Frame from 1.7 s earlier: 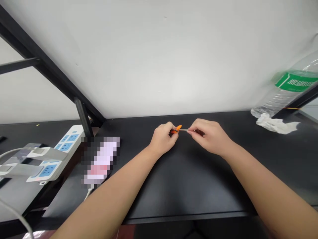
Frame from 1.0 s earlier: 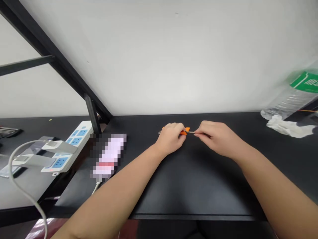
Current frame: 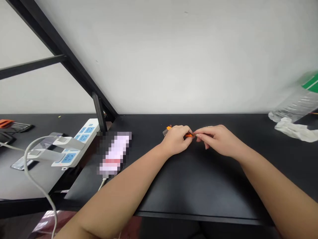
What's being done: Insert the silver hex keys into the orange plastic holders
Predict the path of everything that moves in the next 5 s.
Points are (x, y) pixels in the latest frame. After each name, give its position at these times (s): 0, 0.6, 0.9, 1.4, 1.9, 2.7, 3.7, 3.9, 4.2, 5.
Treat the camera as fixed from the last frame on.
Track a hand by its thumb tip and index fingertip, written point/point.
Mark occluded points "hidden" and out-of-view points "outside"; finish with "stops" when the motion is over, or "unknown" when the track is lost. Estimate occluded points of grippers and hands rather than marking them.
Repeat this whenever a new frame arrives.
orange hex key holder: (190, 135) (193, 135) (193, 134) (196, 134) (194, 132) (190, 127) (193, 132) (194, 132) (191, 131) (190, 128)
silver hex key: hidden hidden (209, 126) (210, 127) (210, 126) (197, 130) (197, 132) (199, 132) (197, 130) hidden
silver hex key: hidden hidden hidden hidden hidden hidden hidden hidden (211, 126) (198, 131)
left hand: (190, 137)/(191, 137) (190, 136)/(191, 138) (190, 136)/(192, 138) (193, 135)/(197, 135) (192, 132)/(196, 131) (188, 129)/(191, 130) (192, 133)/(197, 133) (192, 132)/(196, 133) (191, 132)/(194, 130) (187, 131)/(192, 121)
right hand: (198, 136)/(194, 138) (204, 129)/(206, 132) (217, 131)/(215, 131) (219, 130)/(215, 131) (220, 130)/(217, 131) (204, 134)/(203, 135) (195, 131)/(198, 131) (205, 126)/(208, 127) (218, 129)/(214, 128) (205, 137)/(204, 136)

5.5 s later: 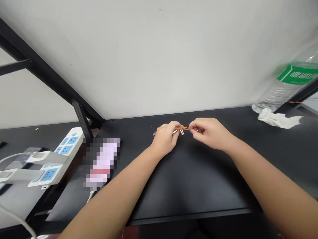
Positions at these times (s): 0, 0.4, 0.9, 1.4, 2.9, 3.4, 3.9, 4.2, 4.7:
silver hex key: hidden hidden hidden hidden (203, 123) (200, 122) (187, 128) (187, 129) (184, 128)
right hand: (195, 132)/(192, 133) (193, 130)/(191, 132) (190, 133)/(190, 136) (183, 128)/(188, 130) (209, 124)/(206, 126) (206, 126)/(205, 128) (195, 131)/(194, 133) (190, 130)/(191, 134) (184, 124)/(190, 133)

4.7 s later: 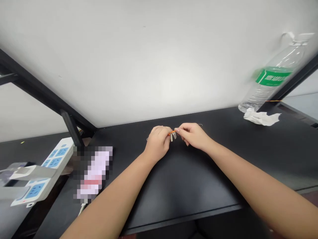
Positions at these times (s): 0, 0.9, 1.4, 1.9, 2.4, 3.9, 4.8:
silver hex key: hidden (182, 134) (179, 129) (178, 130) (179, 135) (176, 132) hidden
right hand: (175, 129)/(181, 137) (186, 135)/(185, 136) (184, 131)/(183, 133) (184, 131)/(183, 133) (183, 135)/(182, 138) (177, 127)/(172, 130) (176, 132)/(175, 131)

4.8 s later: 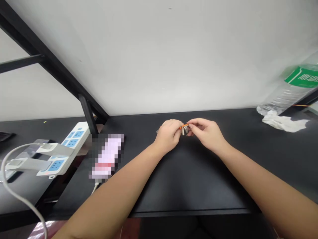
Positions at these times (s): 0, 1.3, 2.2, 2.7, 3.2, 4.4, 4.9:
orange hex key holder: (185, 126) (184, 127) (185, 127) (188, 128) (185, 128) (184, 130) (200, 123)
silver hex key: hidden (206, 122) (192, 128) (191, 129) (188, 128) hidden hidden
left hand: (180, 129)/(185, 129) (177, 129)/(184, 127) (177, 128)/(185, 127) (181, 129)/(188, 131) (179, 128)/(187, 128) (180, 127)/(182, 127) (168, 123)/(159, 127)
right hand: (189, 126)/(187, 125) (214, 126)/(212, 126) (198, 132)/(198, 133) (192, 129)/(192, 131) (189, 123)/(193, 131) (187, 128)/(188, 131) (201, 122)/(205, 126)

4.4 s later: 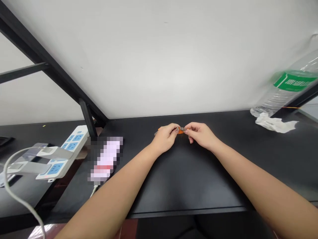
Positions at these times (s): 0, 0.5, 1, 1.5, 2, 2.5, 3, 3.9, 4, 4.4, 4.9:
orange hex key holder: (180, 132) (197, 125) (195, 127) (189, 131) (189, 131) (185, 135) (182, 129) stops
orange hex key holder: hidden (165, 132) (167, 133) (166, 131) (168, 130) (167, 128) (166, 126) stops
left hand: (177, 129)/(179, 129) (165, 126)/(158, 130) (169, 128)/(160, 132) (164, 124)/(159, 133) (166, 125)/(161, 134) (168, 122)/(161, 132) (182, 131)/(180, 135) (183, 131)/(181, 134) (183, 132)/(181, 134) (183, 133)/(181, 134) (185, 134)/(182, 134)
right hand: (184, 131)/(185, 134) (198, 125)/(201, 129) (198, 127)/(199, 127) (191, 128)/(192, 126) (189, 128)/(187, 128) (187, 129)/(184, 131) (185, 126)/(183, 126) (185, 127)/(181, 125) stops

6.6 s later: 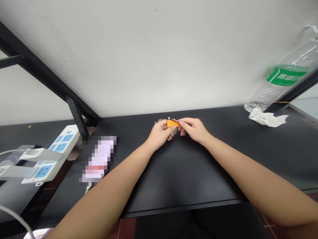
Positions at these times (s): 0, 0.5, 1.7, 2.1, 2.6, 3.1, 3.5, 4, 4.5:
bunch of silver hex keys: hidden hidden (179, 125) (180, 124) (179, 128) (184, 128) (185, 126) (186, 128) (187, 129)
left hand: (177, 126)/(175, 126) (177, 125)/(174, 126) (173, 127)/(174, 125) (170, 126)/(171, 128) (174, 128)/(174, 129) (170, 128)/(171, 129) (172, 128)/(172, 128) (174, 130)/(174, 131) (172, 130)/(173, 131)
right hand: (179, 122)/(176, 124) (179, 124)/(176, 124) (180, 122)/(178, 122) (184, 126)/(181, 124) (181, 128)/(180, 127) (192, 128)/(191, 127) (193, 128)/(189, 127) (181, 131)/(178, 129) (191, 131)/(188, 124)

